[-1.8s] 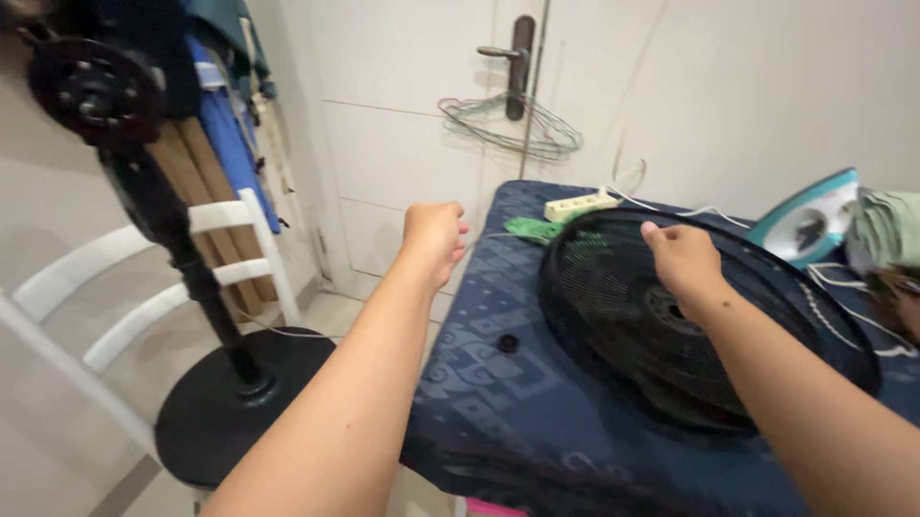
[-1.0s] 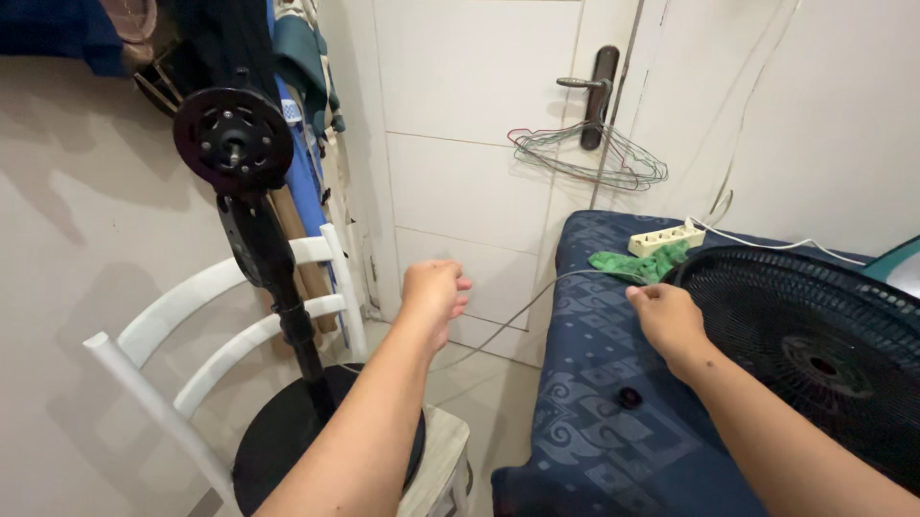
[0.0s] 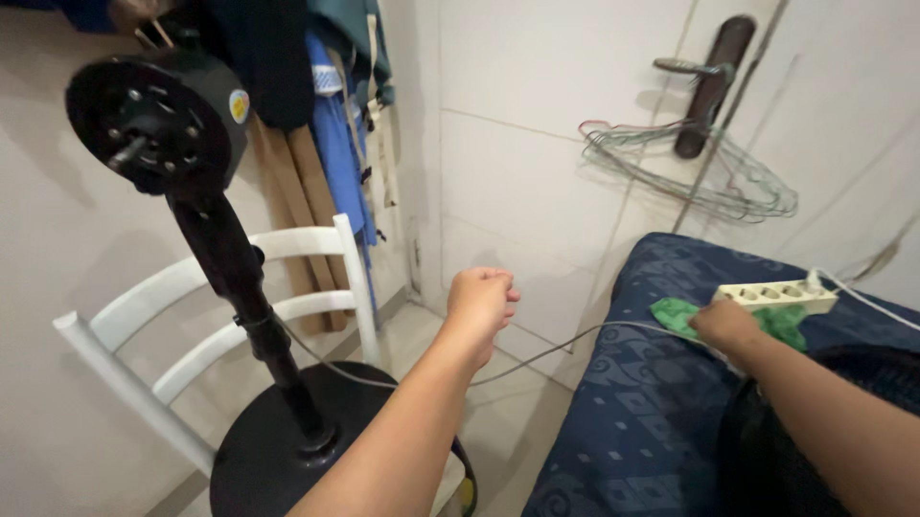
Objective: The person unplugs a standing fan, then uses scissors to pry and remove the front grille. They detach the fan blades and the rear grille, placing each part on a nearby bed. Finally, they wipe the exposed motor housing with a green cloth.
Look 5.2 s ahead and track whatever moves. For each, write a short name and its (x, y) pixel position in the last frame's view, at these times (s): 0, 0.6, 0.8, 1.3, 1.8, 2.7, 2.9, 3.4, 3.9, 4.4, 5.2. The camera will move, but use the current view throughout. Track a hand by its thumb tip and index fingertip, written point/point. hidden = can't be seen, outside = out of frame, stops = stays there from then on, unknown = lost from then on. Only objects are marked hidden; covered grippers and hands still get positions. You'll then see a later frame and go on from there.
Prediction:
green cloth: (726, 322) (733, 317) (718, 321) (677, 306) (491, 340) outside outside outside outside (43, 161) (134, 266)
left hand: (507, 279)/(514, 280) (508, 284)/(514, 287) (509, 283)/(514, 285) (512, 282)/(508, 272) (500, 337)/(450, 249) (93, 316)/(164, 345) (42, 325)/(118, 350) outside/(72, 352) outside (124, 178)/(83, 104) (172, 246)/(162, 223)
right hand: (691, 321)/(700, 322) (692, 330)/(707, 331) (717, 309)/(724, 306) (691, 237)/(697, 245) (528, 255)/(520, 221) outside/(127, 329) outside/(68, 408) outside/(48, 363) (206, 214)/(245, 218) (210, 138)/(208, 69) (187, 164)/(221, 114)

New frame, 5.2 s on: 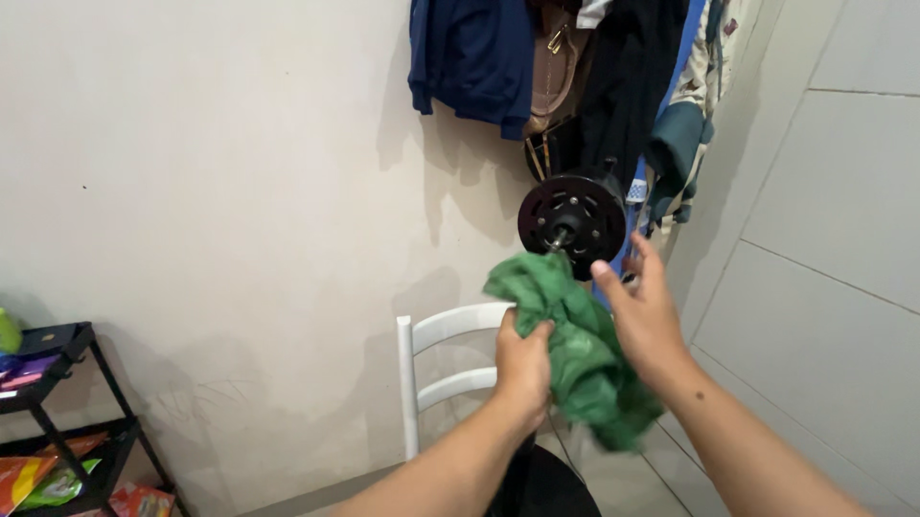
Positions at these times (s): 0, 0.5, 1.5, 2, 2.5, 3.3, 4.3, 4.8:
green cloth: (578, 345) (606, 379) (627, 225) (612, 208) (623, 241) (626, 225) (570, 187) (517, 178)
left hand: (550, 318)/(542, 295) (510, 333)/(540, 365) (563, 172)/(571, 179) (560, 176)/(571, 178) (564, 173)/(564, 182) (562, 173)/(556, 179) (553, 194)/(538, 199) (494, 179)/(487, 183)
right hand: (598, 264)/(627, 229) (623, 354)/(616, 333) (619, 165)/(618, 171) (592, 166)/(596, 153) (641, 195)/(638, 198) (626, 175)/(621, 176) (529, 179)/(541, 154) (541, 96)/(535, 107)

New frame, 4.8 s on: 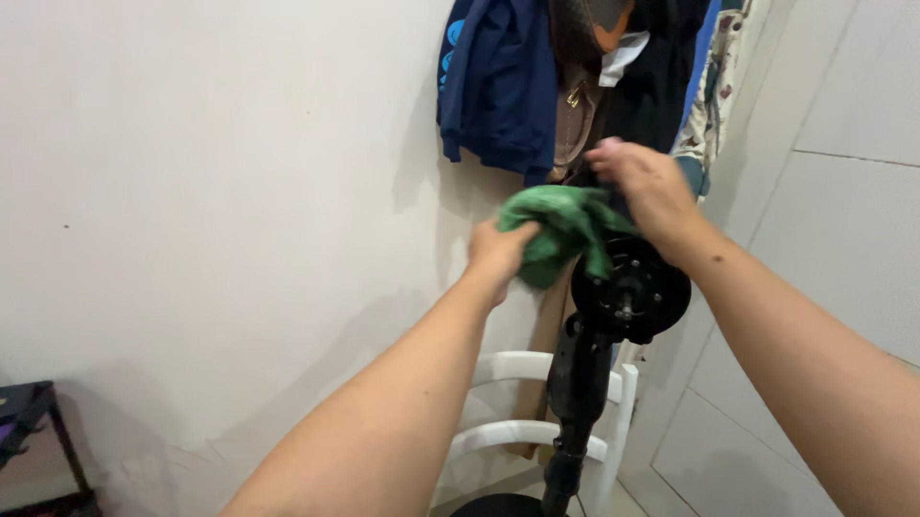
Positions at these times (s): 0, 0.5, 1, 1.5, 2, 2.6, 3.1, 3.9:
green cloth: (558, 225) (575, 300) (630, 232) (574, 282) (611, 245) (569, 283) (591, 247) (540, 329)
left hand: (536, 226)/(523, 229) (574, 260)/(564, 249) (654, 212)/(652, 226) (574, 253)/(587, 263) (639, 201)/(642, 228) (566, 244)/(576, 252) (613, 218)/(613, 225) (530, 290)/(523, 287)
right hand: (607, 149)/(589, 158) (680, 218)/(643, 233) (674, 236)/(662, 244) (679, 238)/(656, 234) (677, 237)/(658, 256) (668, 232)/(646, 230) stops

